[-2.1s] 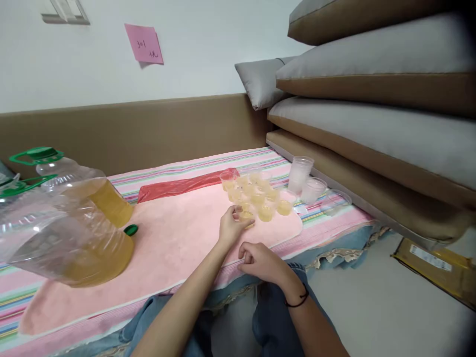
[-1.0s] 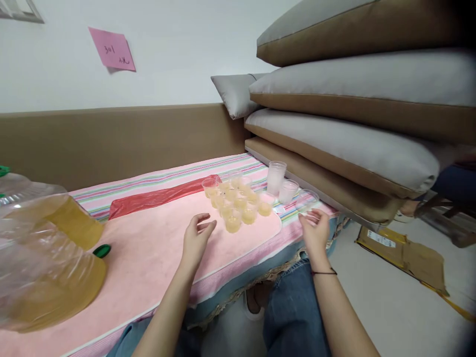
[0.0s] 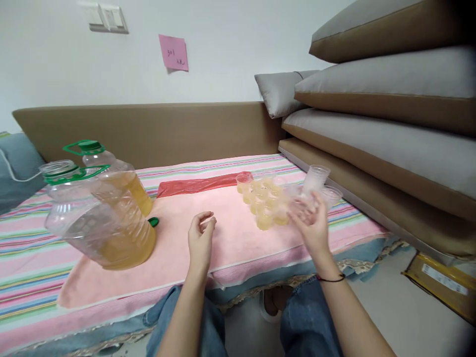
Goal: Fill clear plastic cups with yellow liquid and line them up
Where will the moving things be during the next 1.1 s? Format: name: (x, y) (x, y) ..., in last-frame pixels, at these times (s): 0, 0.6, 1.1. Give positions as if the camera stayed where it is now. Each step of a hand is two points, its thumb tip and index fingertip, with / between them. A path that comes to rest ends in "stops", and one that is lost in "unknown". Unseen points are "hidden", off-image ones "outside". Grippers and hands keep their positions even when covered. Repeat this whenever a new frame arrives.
clear plastic cup: (299, 206) (233, 234) (230, 241)
left hand: (214, 217)/(211, 214) (126, 241)/(80, 248) (116, 241)/(80, 236)
right hand: (289, 213)/(310, 193) (226, 241)/(238, 218) (224, 246)/(243, 215)

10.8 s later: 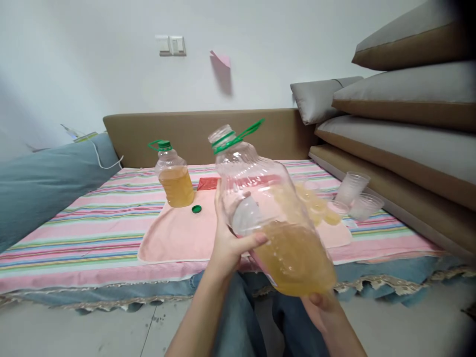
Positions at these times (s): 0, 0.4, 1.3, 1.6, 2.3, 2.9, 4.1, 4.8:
large uncapped plastic bottle of yellow liquid: (268, 216) (193, 196) (176, 208) (175, 201) stops
clear plastic cup: hidden (263, 227) (263, 227) (263, 227) (264, 225) (262, 200) (261, 183) (263, 183)
left hand: (268, 234)/(223, 185) (191, 211)/(159, 168) (166, 219)/(159, 186) (169, 222)/(122, 196) (265, 234)/(256, 217) (266, 202)/(258, 195) (266, 187)/(256, 182) (259, 195)/(265, 196)
right hand: (308, 294)/(302, 247) (209, 256)/(222, 216) (189, 251)/(199, 213) (220, 263)/(216, 255) (265, 268)/(265, 272) (276, 248)/(273, 249) (276, 239)/(273, 237) (367, 207)/(380, 209)

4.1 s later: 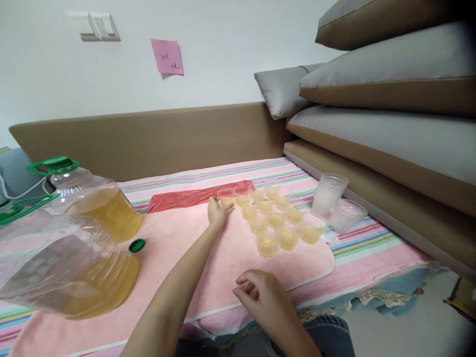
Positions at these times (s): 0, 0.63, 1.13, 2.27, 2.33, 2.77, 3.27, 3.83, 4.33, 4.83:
short stack of clear plastic cups: (347, 216) (347, 216) hidden (251, 249) (249, 251) (322, 216) (351, 220) (346, 227) stops
clear plastic cup: hidden hidden hidden (222, 247) (214, 242) (187, 239) (223, 255) (229, 267) stops
left hand: (233, 203)/(220, 199) (210, 229)/(222, 225) (209, 230)/(229, 232) (233, 250)/(210, 222) (226, 246)/(206, 222) (205, 238)/(182, 221) (237, 261)/(214, 230) (166, 252)/(123, 249) (101, 269)/outside (108, 276)/(12, 289)
right hand: (238, 291)/(235, 287) (350, 229)/(366, 228) unknown

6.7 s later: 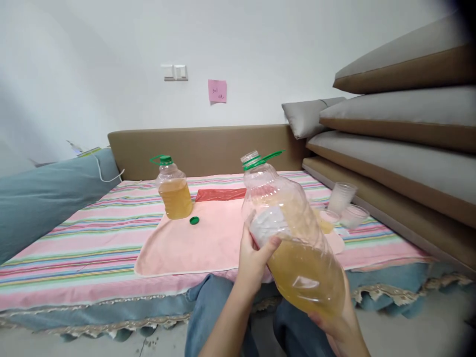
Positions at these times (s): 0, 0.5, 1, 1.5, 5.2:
large uncapped plastic bottle of yellow liquid: (292, 238) (355, 261) (357, 274) (357, 277) (355, 277)
left hand: (278, 234)/(257, 211) (339, 253)/(317, 227) (335, 266)/(316, 242) (330, 266)/(310, 240) (327, 272)/(320, 256)
right hand: (310, 305)/(326, 255) (375, 327)/(412, 286) (386, 337)/(429, 297) (384, 338)/(436, 296) unknown

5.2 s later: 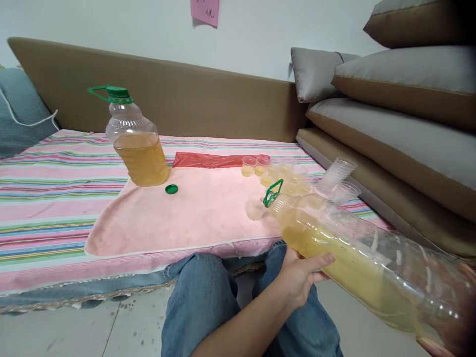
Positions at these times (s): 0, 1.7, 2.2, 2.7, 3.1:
large uncapped plastic bottle of yellow liquid: (364, 263) (365, 263) (364, 263) (352, 255) (335, 236)
left hand: (337, 258)/(317, 235) (336, 258)/(318, 236) (336, 257)/(318, 234) (327, 246)/(305, 226) (320, 238)/(287, 203)

